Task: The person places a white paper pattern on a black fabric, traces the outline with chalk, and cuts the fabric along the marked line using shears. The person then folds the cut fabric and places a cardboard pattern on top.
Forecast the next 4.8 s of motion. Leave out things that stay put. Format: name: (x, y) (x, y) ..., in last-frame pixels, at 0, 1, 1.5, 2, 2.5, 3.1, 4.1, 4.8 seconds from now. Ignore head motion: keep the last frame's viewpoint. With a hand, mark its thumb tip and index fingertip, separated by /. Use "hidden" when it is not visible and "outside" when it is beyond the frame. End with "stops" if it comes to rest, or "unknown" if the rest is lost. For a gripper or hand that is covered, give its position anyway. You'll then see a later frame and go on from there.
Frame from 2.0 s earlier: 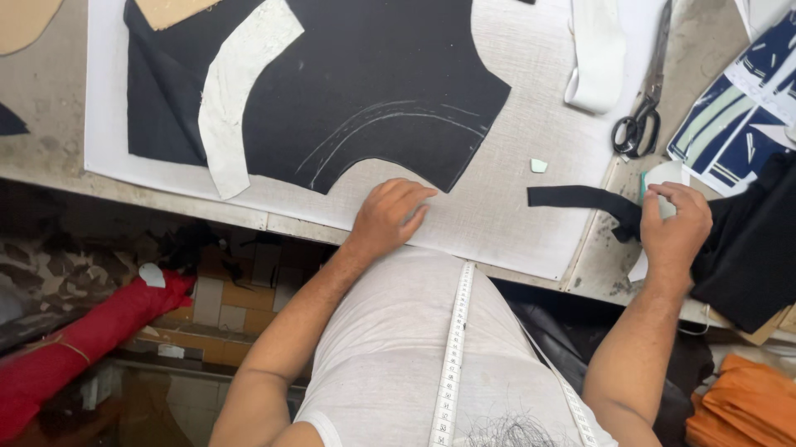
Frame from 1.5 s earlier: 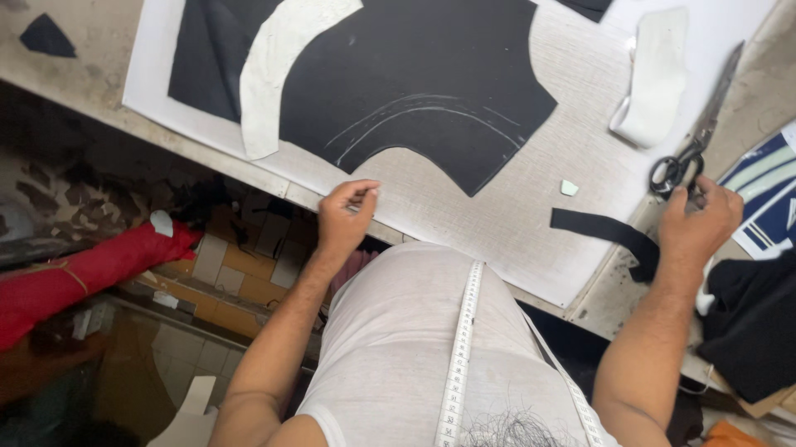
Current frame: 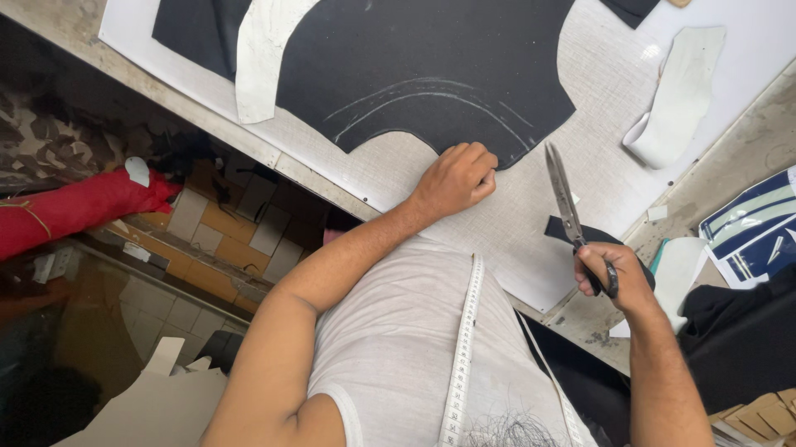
black-handled tailor's shears: (573, 231) (569, 203) (566, 186) (572, 183) (573, 176) (561, 151) (554, 137) (561, 111)
left hand: (487, 170)/(487, 170) (494, 157)/(491, 161) (497, 160)/(492, 165) (499, 160)/(495, 164) (502, 159)/(493, 167) (502, 162)/(499, 164) (503, 163)/(498, 167) (502, 159)/(504, 160)
right hand: (577, 249)/(577, 271) (582, 214)/(574, 234) (566, 201)/(579, 219) (571, 199)/(596, 218) (573, 195)/(588, 209) (565, 169)/(589, 190) (558, 157)/(580, 165) (566, 144)/(600, 144)

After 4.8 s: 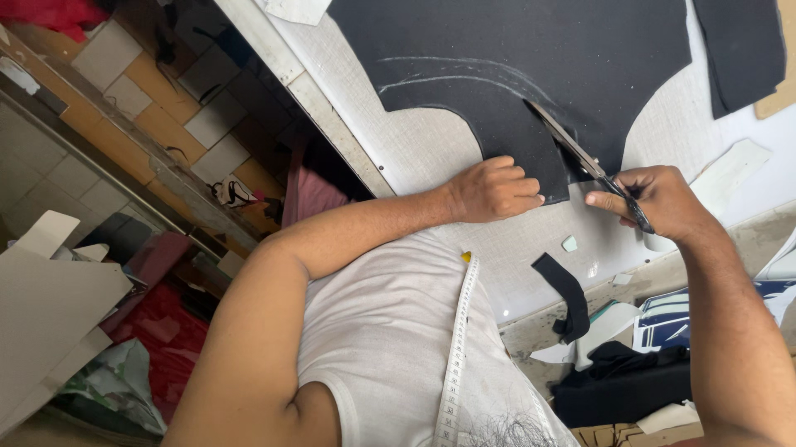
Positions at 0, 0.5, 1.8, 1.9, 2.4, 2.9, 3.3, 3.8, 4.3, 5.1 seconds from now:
black-handled tailor's shears: (593, 168) (587, 145) (603, 110) (604, 107) (617, 97) (607, 94) (616, 89) (582, 88) (586, 79) (552, 75)
left hand: (536, 196)/(536, 198) (535, 197)/(532, 200) (543, 196)/(526, 201) (544, 195)/(525, 200) (545, 194)/(519, 199) (548, 198)/(521, 201) (545, 202)/(519, 204) (545, 209)/(521, 208) stops
right hand: (590, 202)/(613, 212) (591, 177)/(606, 184) (605, 156)/(646, 143) (608, 154)/(650, 142) (622, 146)/(668, 127) (612, 143)/(659, 116) (624, 138)/(670, 106) (586, 141)/(641, 94) (594, 125)/(652, 99) (557, 122)/(612, 91)

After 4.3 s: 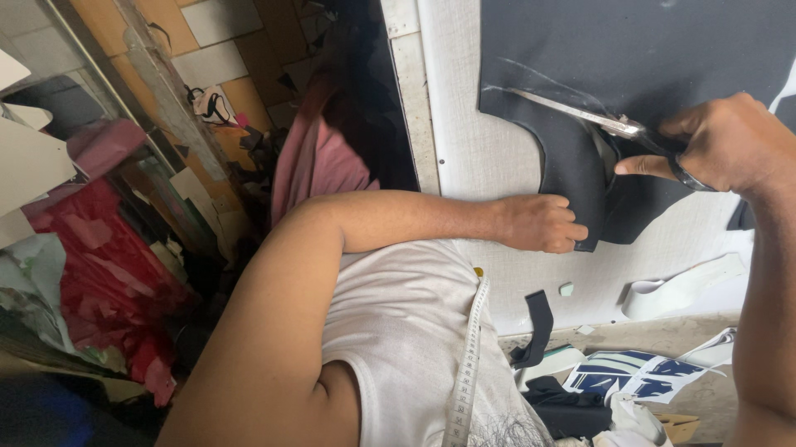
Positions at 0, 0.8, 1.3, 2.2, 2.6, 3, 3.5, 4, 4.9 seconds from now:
black-handled tailor's shears: (626, 128) (597, 118) (598, 113) (556, 111) (683, 147) (659, 166) (653, 194) stops
curved black fabric piece: (568, 149) (568, 149) (568, 149) (568, 149) (568, 149) (568, 149) (554, 185) (556, 194) (550, 206)
white curved paper pattern: outside outside outside outside outside outside outside outside (386, 116)
left hand: (563, 243)/(541, 239) (558, 244)/(537, 238) (560, 244)/(540, 240) (552, 224)/(542, 226) (547, 217)/(562, 201) (569, 82)/(595, 68) (540, 112)/(572, 87) (578, 123)/(600, 106) (499, 165)/(496, 162)
right hand: (628, 177)/(683, 163) (597, 169)/(650, 147) (604, 161)/(664, 152) (557, 151)/(598, 126) (621, 173)/(631, 190) (612, 186)/(627, 189) (564, 188)/(569, 194) (542, 220)/(562, 218) (510, 194)/(563, 164)

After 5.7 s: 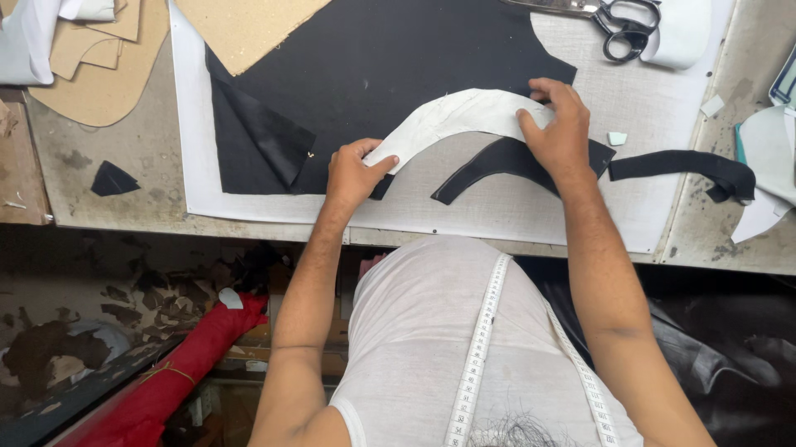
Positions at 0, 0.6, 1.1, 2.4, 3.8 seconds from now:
white curved paper pattern: (463, 110) (461, 122) (459, 117) (468, 147) (456, 131)
left hand: (394, 160)/(386, 150) (380, 170)/(374, 172) (373, 174)/(366, 178) (398, 217)/(390, 217) (356, 181)/(351, 173)
right hand: (523, 113)/(532, 86) (481, 167)/(502, 129) (481, 160)/(502, 121) (476, 170)/(500, 134) (478, 170)/(501, 129)

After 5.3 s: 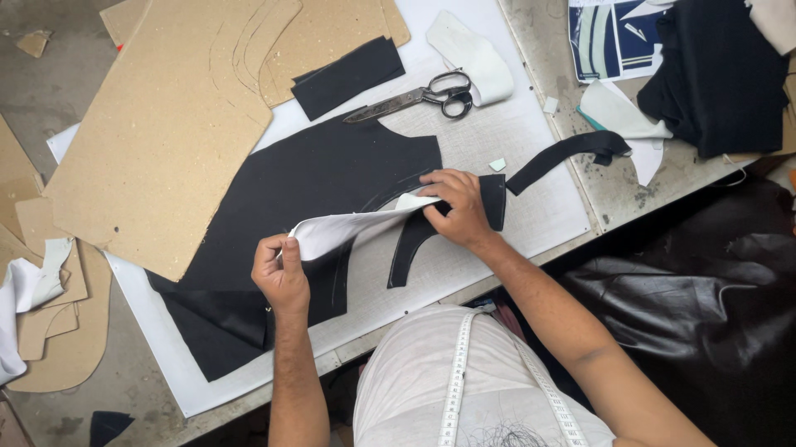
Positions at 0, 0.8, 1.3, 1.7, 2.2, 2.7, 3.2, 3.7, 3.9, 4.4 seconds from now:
white curved paper pattern: (361, 223) (344, 234) (344, 234) (345, 232) (345, 230) (346, 229) (352, 225) (352, 225) (352, 225) hidden
off-white curved pattern strip: (473, 58) (410, 104) (408, 226) (347, 226) (357, 224) stops
pair of wide white pattern pieces: (622, 119) (622, 119) (622, 119) (622, 119) (622, 119) (624, 112) (637, 102) (436, 227) (427, 231) (313, 151)
left hand: (292, 237)/(297, 240) (325, 272)/(295, 252) (371, 301)/(368, 291) (288, 256)/(261, 252) (304, 251)/(277, 255) (297, 244)/(272, 228) (286, 239)/(258, 225) (446, 270)/(421, 231) (403, 296)/(399, 283) (266, 177)/(257, 169)
right hand: (427, 203)/(422, 194) (405, 153)/(400, 137) (381, 218)/(403, 159) (390, 208)/(387, 189) (402, 194)/(402, 173) (594, 117)/(591, 98) (644, 100)/(656, 88) (430, 239)/(427, 223) (429, 230)/(426, 217) (387, 147)/(388, 110)

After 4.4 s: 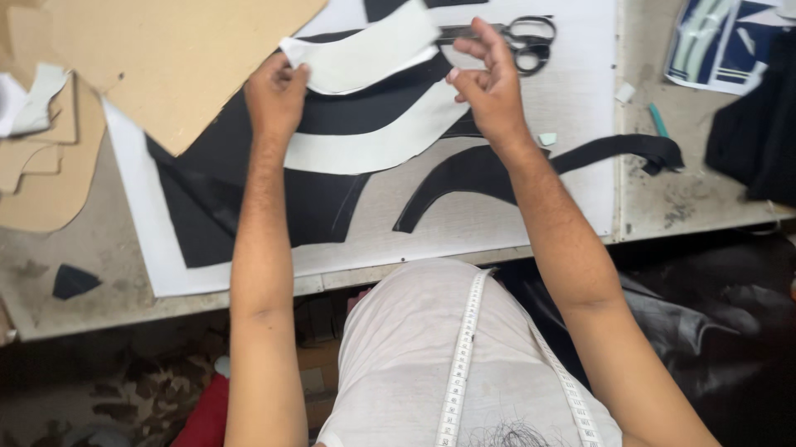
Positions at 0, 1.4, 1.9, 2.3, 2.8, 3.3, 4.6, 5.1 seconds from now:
narrow black fabric strip: (618, 145) (430, 150) (397, 125) (396, 124) (417, 113) (393, 106) (388, 99) (388, 99)
left hand: (308, 67)/(299, 55) (352, 182)/(356, 169) (330, 140)/(321, 155) (325, 137)/(317, 146) (358, 165)/(352, 156) (320, 117)/(301, 102) (295, 133)/(290, 124) (295, 115)/(286, 108)
right hand: (457, 76)/(473, 30) (468, 129)/(471, 121) (447, 97)/(449, 88) (446, 94)/(452, 82) (449, 94)/(452, 88) (456, 81)/(459, 67) (460, 118)/(459, 103) (463, 110)/(464, 102)

